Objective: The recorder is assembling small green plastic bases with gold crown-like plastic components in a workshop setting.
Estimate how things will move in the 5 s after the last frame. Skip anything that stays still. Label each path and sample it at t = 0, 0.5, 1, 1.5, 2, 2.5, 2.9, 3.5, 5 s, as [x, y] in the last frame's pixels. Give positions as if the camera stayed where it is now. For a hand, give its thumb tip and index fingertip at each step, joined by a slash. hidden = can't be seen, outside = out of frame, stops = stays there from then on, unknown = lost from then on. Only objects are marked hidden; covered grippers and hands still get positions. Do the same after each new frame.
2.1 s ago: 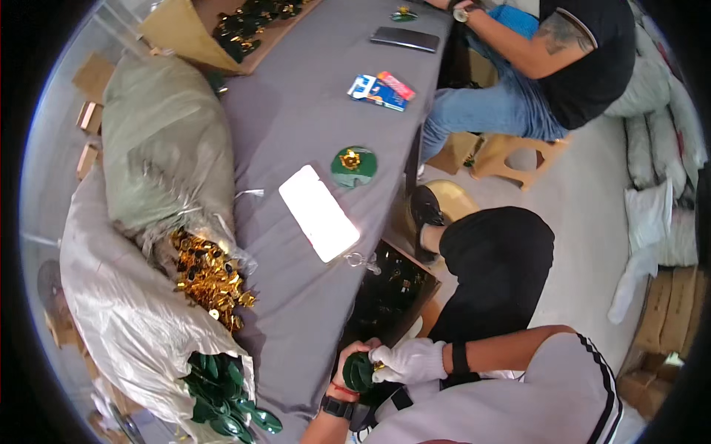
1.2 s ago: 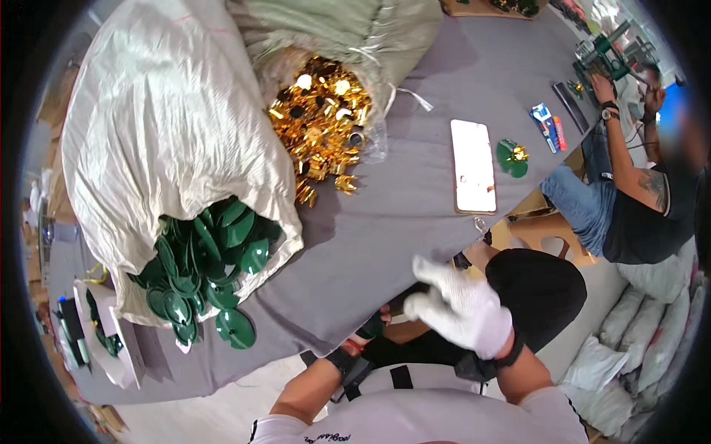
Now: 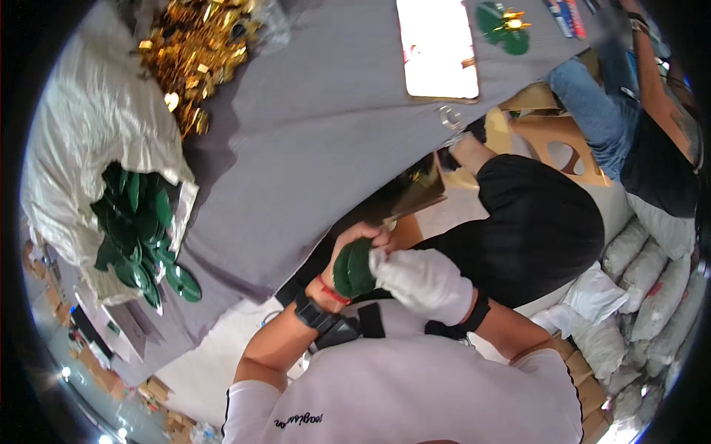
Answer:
gold plastic crown: [381, 260] [380, 250] [379, 238] hidden hidden hidden hidden hidden hidden
round green plastic base: [183, 282] [183, 282] [183, 282] [183, 282] [183, 282] [183, 282] [183, 282] [183, 282] [191, 245]
left hand: [375, 226]/[369, 246] [361, 228]/[374, 233] [344, 210]/[382, 199] [335, 232]/[361, 233] [348, 253]/[372, 246] [350, 228]/[377, 224] [360, 236]/[381, 224] [258, 344]/[264, 299] [178, 260]/[171, 212]
right hand: [386, 277]/[370, 261] [378, 253]/[372, 250] [370, 242]/[367, 215] [237, 107]/[230, 58] [248, 96]/[250, 62] [364, 264]/[373, 250] [371, 270]/[375, 264] [294, 302]/[279, 256] [168, 170]/[165, 158]

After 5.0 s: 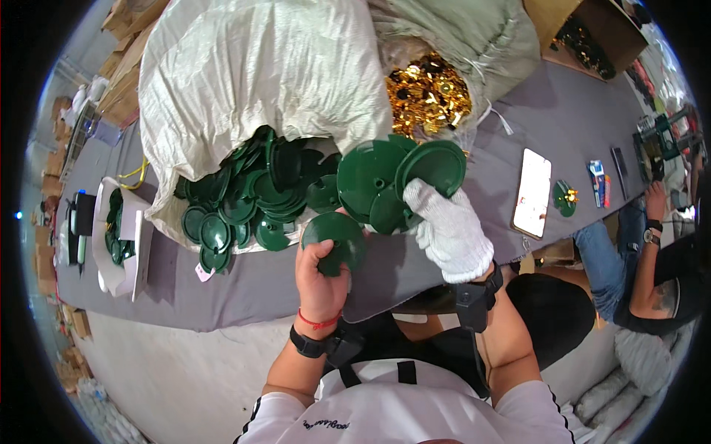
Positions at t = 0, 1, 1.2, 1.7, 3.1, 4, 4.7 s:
round green plastic base: [332, 242] [417, 247] [414, 246] hidden hidden hidden hidden
stack of green plastic bases: [428, 178] [463, 208] [450, 230] [408, 271] [379, 254] [375, 249] [377, 259]
pair of green plastic bases: [372, 172] [372, 172] [372, 172] [372, 172] [372, 172] [422, 178] [505, 154]
left hand: [328, 245]/[333, 208] [398, 218]/[432, 209] [386, 215]/[429, 209] [390, 250]/[417, 233] [355, 236]/[388, 208] [336, 244]/[385, 214] [339, 254]/[389, 211]
right hand: [411, 185]/[405, 176] [468, 202]/[481, 179] [448, 229]/[456, 197] [387, 307]/[421, 231] [488, 161]/[503, 136] [411, 185]/[454, 135] [443, 128]/[434, 103]

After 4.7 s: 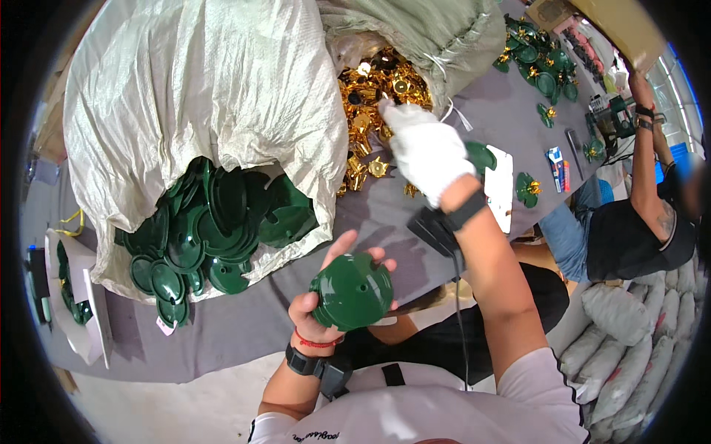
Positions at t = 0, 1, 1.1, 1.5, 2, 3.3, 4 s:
stack of green plastic bases: [352, 292] [357, 279] [358, 278] [365, 281] [412, 303] [367, 326] hidden
gold plastic crown: hidden hidden hidden [431, 209] [435, 298] hidden hidden
left hand: [310, 296]/[354, 234] [330, 276]/[350, 232] [333, 276]/[353, 232] [344, 278]/[361, 234] [422, 316]/[414, 268] [388, 300]/[390, 298] [363, 298]/[372, 298]
right hand: [402, 132]/[391, 104] [429, 167]/[426, 143] [412, 181]/[418, 155] [435, 218]/[432, 199] [440, 305]/[429, 281] [392, 215]/[413, 186] [388, 228]/[391, 204]

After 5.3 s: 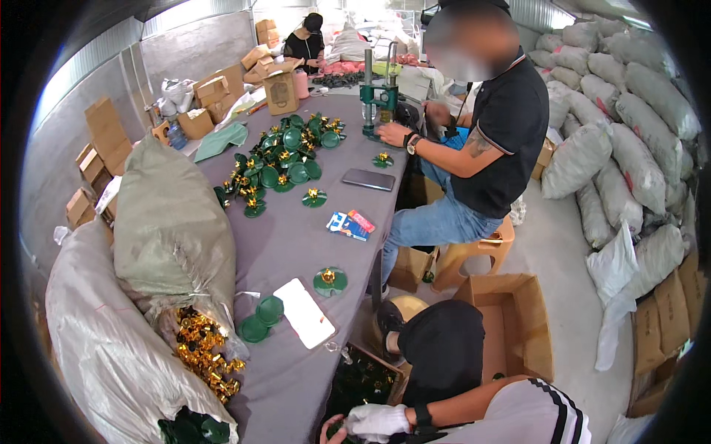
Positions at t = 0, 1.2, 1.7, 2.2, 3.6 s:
left hand: [337, 429]/[343, 416] [331, 420]/[343, 415] stops
right hand: [342, 430]/[352, 432] [255, 376]/[247, 363] [332, 416]/[315, 407] [345, 430]/[347, 429] [357, 423]/[346, 422]

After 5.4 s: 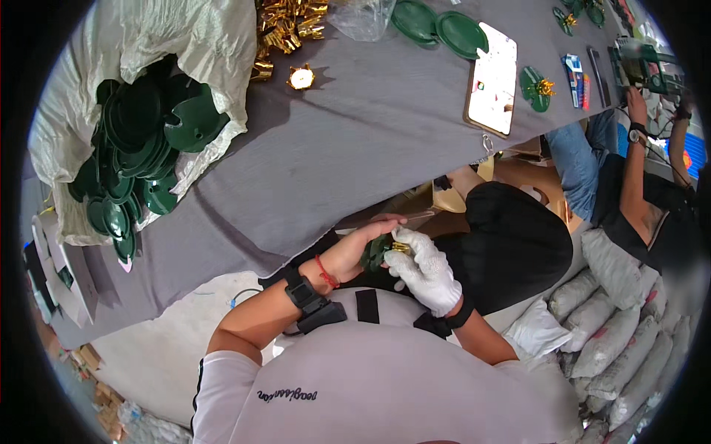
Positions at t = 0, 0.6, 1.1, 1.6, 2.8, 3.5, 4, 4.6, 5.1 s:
gold plastic crown: [300, 78] [300, 78] [300, 78] [300, 78] [300, 78] [399, 248] [393, 253] hidden hidden
left hand: [391, 224]/[407, 224] [385, 213]/[409, 219] [388, 214]/[411, 218] [396, 216]/[414, 218] [358, 208]/[362, 204] [380, 210]/[407, 221] [386, 203]/[411, 217] [378, 220]/[395, 213] [362, 230]/[363, 220]
right hand: [390, 261]/[395, 236] [383, 263]/[386, 233] [389, 260]/[388, 232] [401, 259]/[402, 229] [401, 222]/[399, 205] [393, 260]/[397, 231] [389, 260]/[391, 229] [382, 254]/[385, 250] [436, 202]/[439, 180]

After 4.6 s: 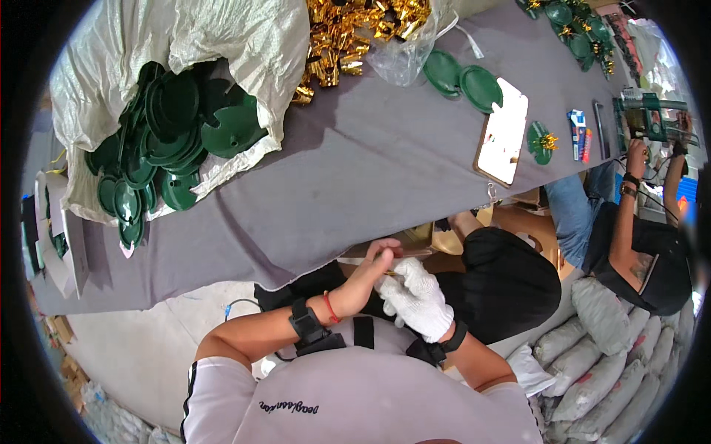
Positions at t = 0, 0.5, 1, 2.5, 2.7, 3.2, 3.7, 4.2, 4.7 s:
pair of green plastic bases: [463, 81] [463, 81] [462, 80] [388, 202] [359, 225] [333, 317] hidden hidden hidden
handful of green plastic bases: hidden hidden hidden [137, 124] [155, 140] [291, 284] [310, 295] [329, 234] [377, 222]
left hand: [383, 251]/[398, 247] [366, 258]/[366, 249] [176, 183]/[156, 153] [140, 145]/[145, 130] [135, 145]/[154, 130] [233, 275]/[299, 242] [268, 274]/[330, 254] [307, 225]/[349, 216] [383, 252]/[382, 202]
right hand: [383, 282]/[385, 279] [441, 238]/[445, 220] [479, 78]/[487, 63] [390, 221]/[396, 183] [362, 245]/[368, 213] [325, 336]/[330, 318] [320, 332]/[334, 296] [338, 304]/[341, 259] [400, 208]/[401, 177]

